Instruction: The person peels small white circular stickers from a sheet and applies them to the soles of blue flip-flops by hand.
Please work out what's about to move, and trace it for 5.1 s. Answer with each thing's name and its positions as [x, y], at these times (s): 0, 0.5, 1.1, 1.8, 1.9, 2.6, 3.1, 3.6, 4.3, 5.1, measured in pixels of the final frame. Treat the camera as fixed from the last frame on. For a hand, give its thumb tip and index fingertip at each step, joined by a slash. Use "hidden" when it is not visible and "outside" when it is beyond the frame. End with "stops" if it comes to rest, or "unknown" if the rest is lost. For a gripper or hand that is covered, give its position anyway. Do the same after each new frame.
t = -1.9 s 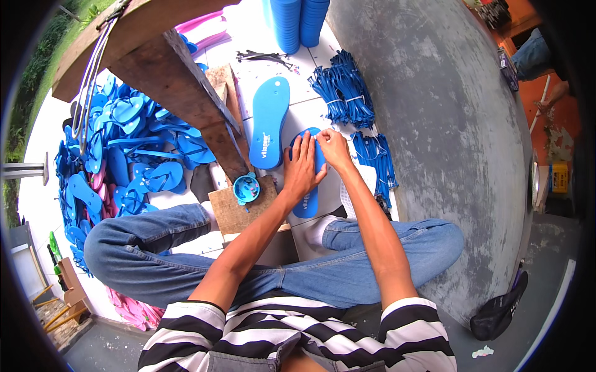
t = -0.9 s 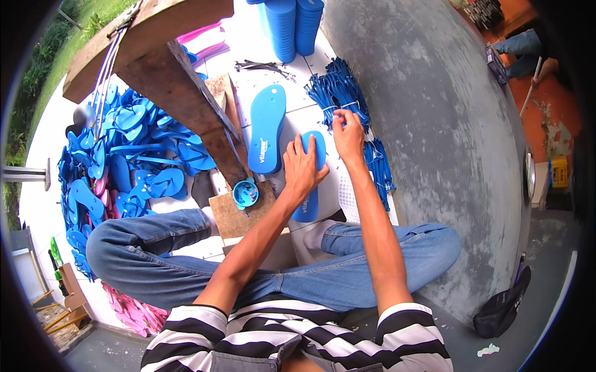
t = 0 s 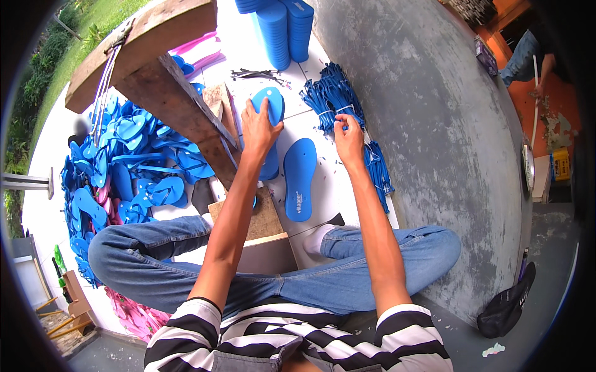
blue flip-flop sole: [299, 179] [299, 179] [299, 179] [299, 179] [299, 179] [299, 179] [303, 179] [274, 129] [265, 130] [256, 130]
left hand: [279, 123]/[265, 96] [277, 131]/[261, 97] [313, 148]/[306, 128] [315, 174]/[301, 149] [315, 174]/[301, 148] [317, 173]/[304, 146] [319, 170]/[309, 140] [288, 115]/[275, 83] [280, 122]/[269, 95] [315, 173]/[302, 150]
right hand: [337, 123]/[338, 118] [328, 126]/[331, 120] [319, 144]/[321, 136] [308, 146]/[309, 138] [308, 146]/[309, 139] [310, 143]/[312, 135] [326, 135]/[331, 126] [331, 137]/[339, 125] [321, 140]/[327, 128] [308, 148]/[315, 129]

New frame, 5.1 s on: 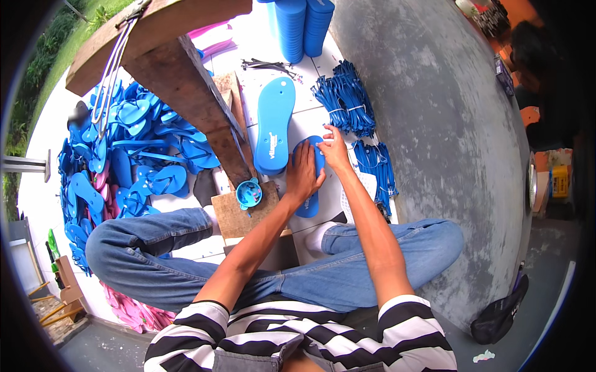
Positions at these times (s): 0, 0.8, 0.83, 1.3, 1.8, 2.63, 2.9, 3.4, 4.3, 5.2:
blue flip-flop sole: [307, 177] [307, 177] [307, 177] [309, 177] [300, 124] [276, 121] stops
left hand: [322, 170]/[312, 146] [324, 173]/[313, 144] [324, 172]/[314, 143] [323, 173]/[317, 142] [315, 118]/[312, 80] [289, 117]/[274, 89] [336, 148]/[332, 125] [319, 170]/[312, 146] [320, 170]/[314, 145] [327, 174]/[315, 141]
right hand: [317, 144]/[325, 126] [316, 141]/[318, 125] [317, 139]/[320, 123] [334, 125]/[341, 111] [345, 124]/[352, 111] [335, 129]/[342, 120] [337, 130]/[343, 121] [324, 135]/[336, 121] [317, 138]/[330, 119] [345, 129]/[358, 114]

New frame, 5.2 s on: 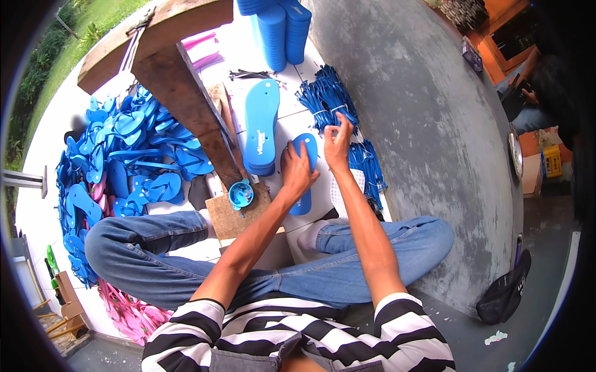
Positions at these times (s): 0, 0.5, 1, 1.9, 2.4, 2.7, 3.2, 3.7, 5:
blue flip-flop sole: [302, 174] [271, 121] [264, 124] stops
white sticker sheet: [346, 191] [346, 191] [346, 191] [327, 135] [321, 115] [351, 106] [338, 110] [321, 127] [321, 128]
left hand: [315, 173]/[301, 142] [288, 119]/[277, 85] [277, 123]/[258, 95] [326, 140]/[312, 138] [312, 120]/[316, 120] [313, 112]/[304, 100] [311, 106]/[313, 102] [323, 119]/[323, 121] [315, 113]/[317, 113]
right hand: [328, 128]/[339, 113] [350, 133]/[360, 119] [328, 153]/[335, 146] [329, 147]/[335, 141] [355, 124]/[365, 111] [368, 116]/[366, 112] [360, 116]/[360, 112] [336, 124]/[341, 121] [334, 123]/[340, 115]

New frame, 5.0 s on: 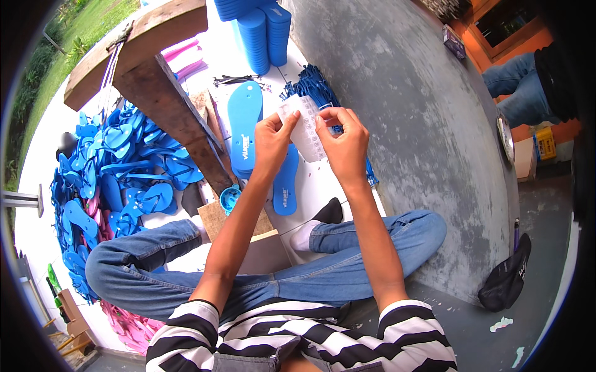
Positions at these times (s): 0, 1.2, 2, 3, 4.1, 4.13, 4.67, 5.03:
white sticker sheet: [304, 127] [302, 122] [301, 120] [300, 119] [330, 182] [330, 182] [316, 180] [316, 180]
left hand: [298, 113]/[301, 113] [304, 117]/[303, 114] [302, 113]/[297, 110] [307, 117]/[299, 110] [320, 185]/[319, 184] [323, 187]/[322, 185] [302, 174]/[298, 171] [295, 169]/[285, 148]
right hand: [318, 122]/[323, 113] [316, 126]/[325, 97] [315, 125]/[325, 88] [315, 130]/[319, 89] [297, 136]/[295, 140] [296, 136]/[295, 140] [292, 147]/[293, 151] [290, 147]/[292, 151]

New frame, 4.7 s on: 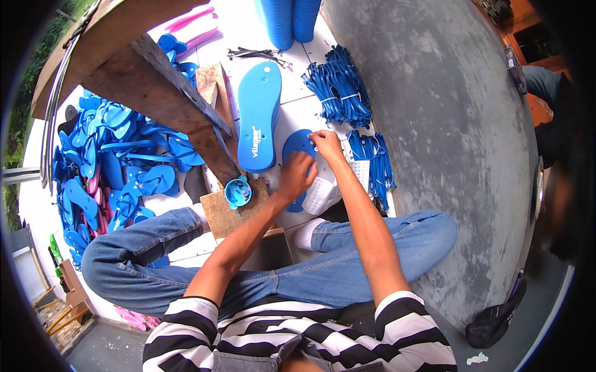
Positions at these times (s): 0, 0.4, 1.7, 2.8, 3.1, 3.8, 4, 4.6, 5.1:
blue flip-flop sole: [296, 170] [296, 170] [314, 143] [257, 113] stops
white sticker sheet: [332, 185] [332, 185] [332, 185] [332, 185] [332, 185] [381, 170] [363, 190] stops
left hand: [316, 168]/[312, 165] [309, 160]/[300, 137] [329, 136]/[319, 98] [322, 122]/[316, 101] [321, 169]/[309, 149] [356, 175]/[347, 162] [349, 194]/[345, 180] [315, 160]/[304, 135] [315, 161]/[301, 136]
right hand: [307, 134]/[308, 138] [306, 135]/[307, 138] [360, 105]/[361, 102] [328, 135]/[329, 128] [334, 137]/[337, 133] [363, 92]/[364, 87] [348, 102]/[350, 97] [311, 138]/[313, 130] [305, 139]/[309, 133]

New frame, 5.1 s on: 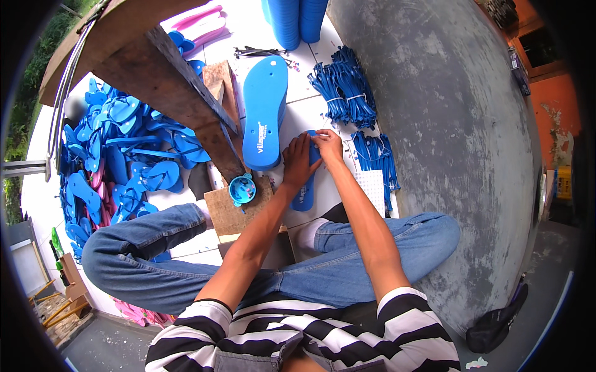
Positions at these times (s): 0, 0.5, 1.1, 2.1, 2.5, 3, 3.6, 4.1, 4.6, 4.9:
blue flip-flop sole: [304, 171] [304, 171] [308, 172] [270, 106] [263, 109] [263, 109] [263, 109] [263, 109] [263, 109] hidden
blue flip-flop sole: hidden hidden hidden [304, 171] [304, 171] [304, 171] [304, 171] [306, 170] [320, 147] [288, 97]
left hand: [321, 161]/[307, 135] [321, 162]/[311, 137] [323, 161]/[319, 133] [287, 93]/[272, 58] [327, 112]/[322, 89] [316, 163]/[304, 139] [318, 165]/[309, 138] [321, 165]/[315, 136] [338, 138]/[333, 101] [308, 85]/[300, 43]
right hand: [312, 138]/[315, 133] [316, 138]/[320, 133] [342, 112]/[345, 107] [356, 109]/[359, 105] [348, 118]/[351, 114] [320, 143]/[328, 128] [315, 138]/[325, 123] [324, 128]/[331, 114] [372, 112]/[381, 106] [368, 116]/[376, 110]

